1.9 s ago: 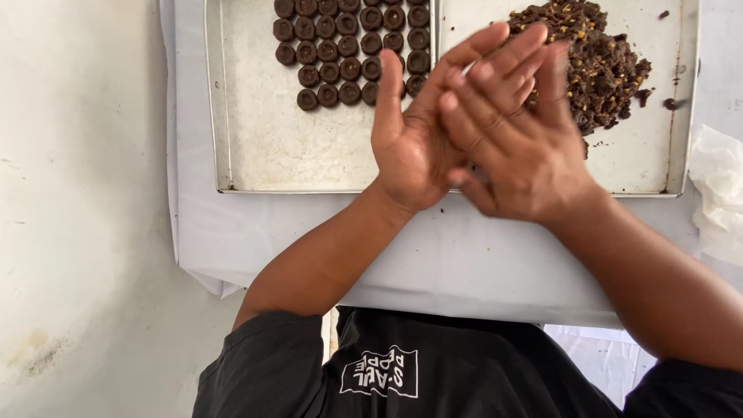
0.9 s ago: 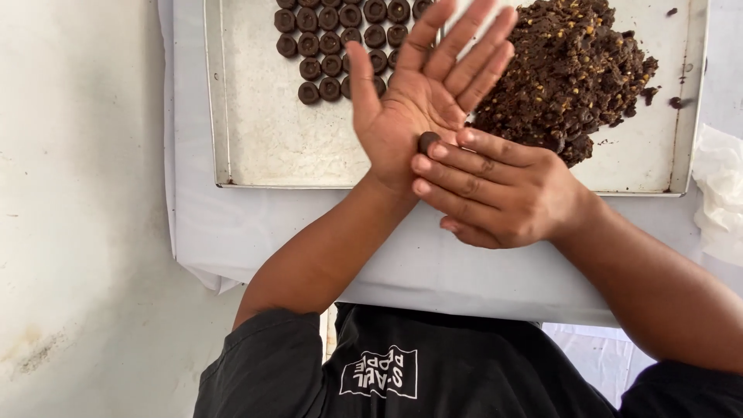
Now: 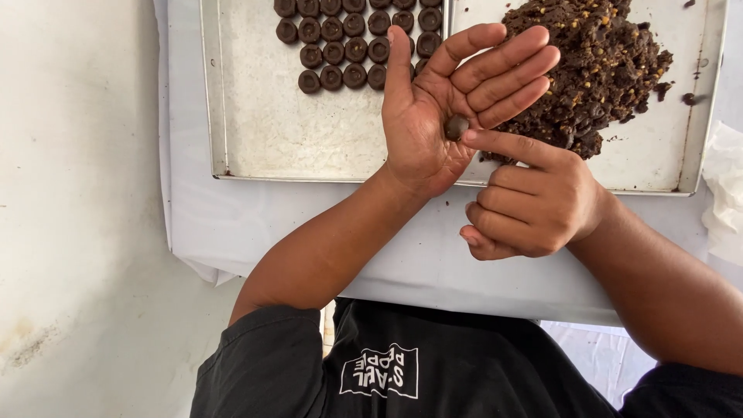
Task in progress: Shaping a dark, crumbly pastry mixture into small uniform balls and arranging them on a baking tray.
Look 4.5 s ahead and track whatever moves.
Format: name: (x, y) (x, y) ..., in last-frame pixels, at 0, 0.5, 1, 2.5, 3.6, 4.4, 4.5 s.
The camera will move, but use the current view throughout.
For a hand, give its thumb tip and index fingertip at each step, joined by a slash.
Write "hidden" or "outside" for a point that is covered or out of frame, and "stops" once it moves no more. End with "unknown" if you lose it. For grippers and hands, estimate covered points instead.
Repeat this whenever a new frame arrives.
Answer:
small dark chocolate dough ball: (456, 128) (460, 121) (463, 117) (473, 141) (473, 127) (467, 139) (465, 142)
left hand: (390, 33)/(503, 35) (397, 36)/(507, 48) (411, 36)/(518, 56) (392, 31)/(549, 16) (383, 35)/(529, 10) (364, 40)/(500, 7) (369, 40)/(503, 7)
right hand: (464, 228)/(485, 210) (457, 206)/(499, 207) (445, 200)/(482, 199) (483, 158)/(482, 127) (486, 130)/(486, 133) (481, 143)/(481, 121) (475, 145)/(480, 124)

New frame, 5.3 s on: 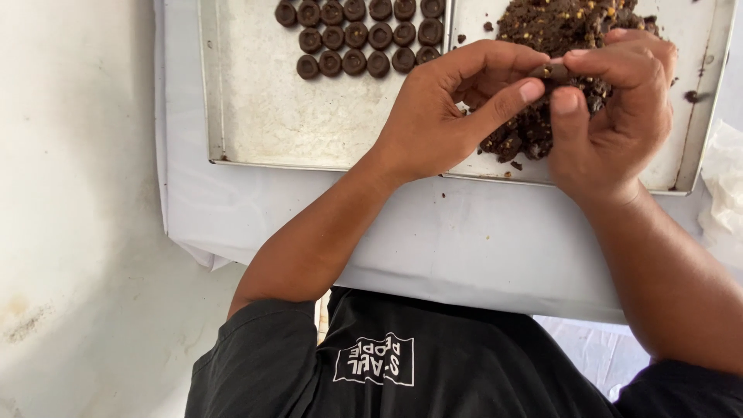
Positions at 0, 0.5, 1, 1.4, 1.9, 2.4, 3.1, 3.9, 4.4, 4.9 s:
small dark chocolate dough ball: (553, 72) (289, 28) (282, 43) (284, 40) (286, 43) (287, 44) (286, 45) (287, 39) stops
left hand: (532, 91)/(541, 69) (286, 28)/(285, 25) (275, 42)/(273, 30) (272, 37)/(280, 44) (276, 34)/(281, 48) (277, 33)/(272, 20) (269, 50)/(284, 40) (275, 48)/(283, 40) (275, 55)/(288, 45) (307, 68)/(299, 59)
right hand: (570, 95)/(574, 68) (576, 85)/(572, 63) (563, 85)/(560, 69) (559, 86)/(555, 75) (558, 80)/(552, 76) (559, 80)/(551, 76) (558, 80)/(546, 77) stops

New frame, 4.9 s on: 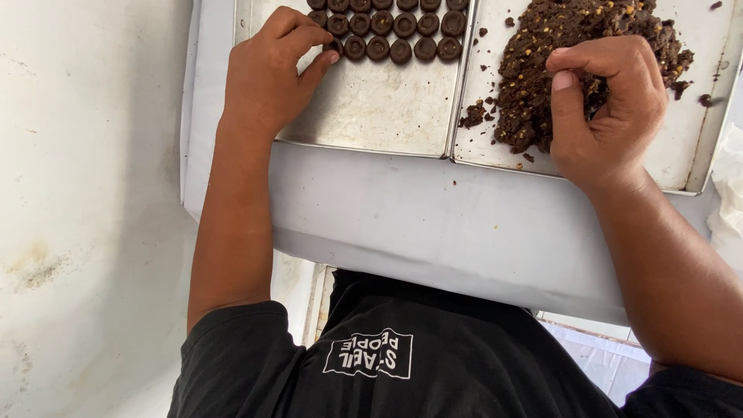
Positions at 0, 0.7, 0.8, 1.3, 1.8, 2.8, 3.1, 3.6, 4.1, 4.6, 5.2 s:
small dark chocolate dough ball: hidden hidden hidden (631, 27) (602, 42) (613, 40) (597, 45) (622, 43) (600, 59) (625, 58) hidden
left hand: (333, 52)/(327, 42) (520, 92)/(519, 84) (531, 104)/(532, 97) (606, 64)/(616, 6) (580, 50)/(590, 20) (575, 51)/(570, 34) (576, 52)/(572, 36) (579, 72)/(592, 47) (576, 63)/(582, 49) (575, 74)/(594, 23) (468, 5)/outside
right hand: (573, 68)/(559, 66) (595, 50)/(621, 25) (596, 48)/(623, 31) (647, 13)/(654, 7) (596, 64)/(607, 31) (623, 48)/(632, 29) (586, 60)/(610, 21) (618, 45)/(636, 33) (590, 54)/(634, 17) (601, 60)/(642, 32) (482, 138)/(493, 57)

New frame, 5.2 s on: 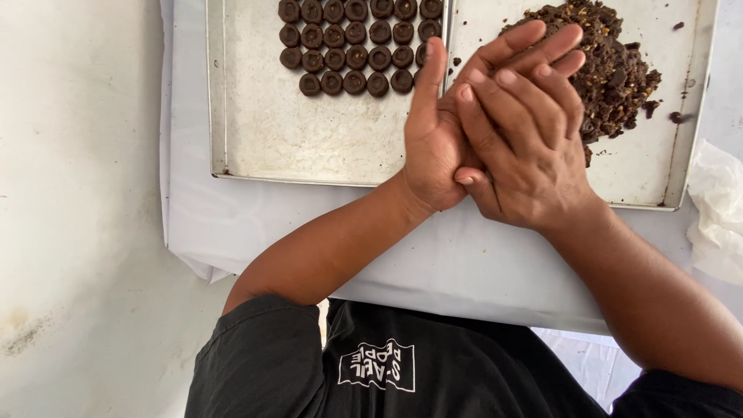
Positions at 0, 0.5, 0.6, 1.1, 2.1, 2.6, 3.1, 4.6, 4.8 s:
small dark chocolate dough ball: hidden hidden hidden hidden (450, 108) (458, 125) stops
left hand: (439, 44)/(548, 35) (439, 56)/(537, 35) (464, 56)/(567, 53) (407, 40)/(543, 23) (356, 31)/outside (403, 25)/(532, 29) (407, 32)/(541, 39) (399, 25)/(529, 25) (381, 21)/(527, 14)
right hand: (463, 174)/(468, 94) (443, 221)/(442, 129) (452, 204)/(460, 104) (458, 193)/(454, 107) (456, 197)/(450, 112) (477, 239)/(456, 190) (458, 217)/(488, 208) (458, 223)/(478, 211) (481, 176)/(474, 165)

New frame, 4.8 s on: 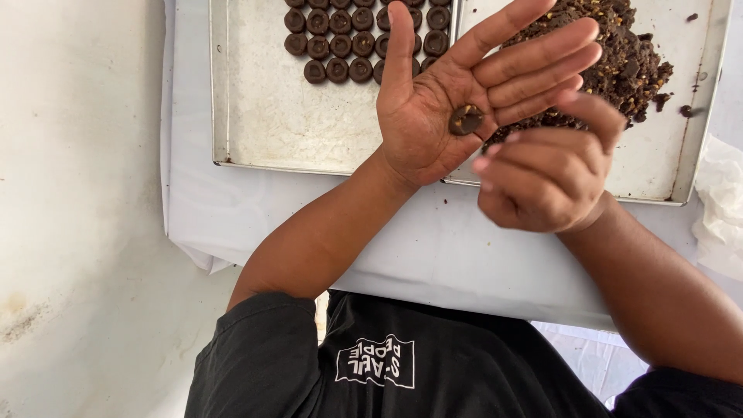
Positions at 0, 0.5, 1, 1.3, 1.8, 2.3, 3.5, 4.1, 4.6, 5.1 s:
small dark chocolate dough ball: (466, 120) (468, 131) (484, 135) (553, 113) (573, 93) (575, 75) (481, 30) (289, 77) (296, 74) (294, 68)
left hand: (392, 8)/(542, 3) (388, 10)/outside (425, 27)/(572, 13) (547, 89)/(568, 60) (554, 97)/(564, 78) (548, 91)/(562, 61) (464, 56)/(469, 28) (283, 77)/(289, 59) (299, 86)/(295, 73) (285, 81)/(291, 70)
right hand: (490, 169)/(483, 158) (477, 137)/(483, 115) (490, 134)/(494, 126) (555, 114)/(571, 97) (579, 98)/(612, 71) (587, 88)/(611, 71) (578, 97)/(580, 85) (554, 104)/(551, 94) (548, 106)/(541, 99) (547, 105)/(537, 102)

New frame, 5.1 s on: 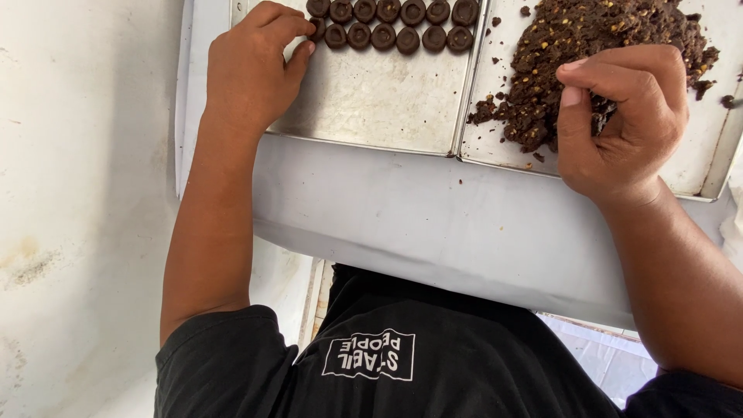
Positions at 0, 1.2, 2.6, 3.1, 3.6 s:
small lump of dark nutty dough: hidden hidden hidden (605, 59) (624, 47)
left hand: (305, 43)/(311, 32) (518, 16)/outside (522, 49)/(532, 41) (581, 94)/(586, 54) (568, 66)/(578, 14)
right hand: (579, 78)/(569, 73) (524, 77)/(522, 84) (558, 106)/(551, 106) (614, 59)/(615, 48) (600, 56)/(617, 29)

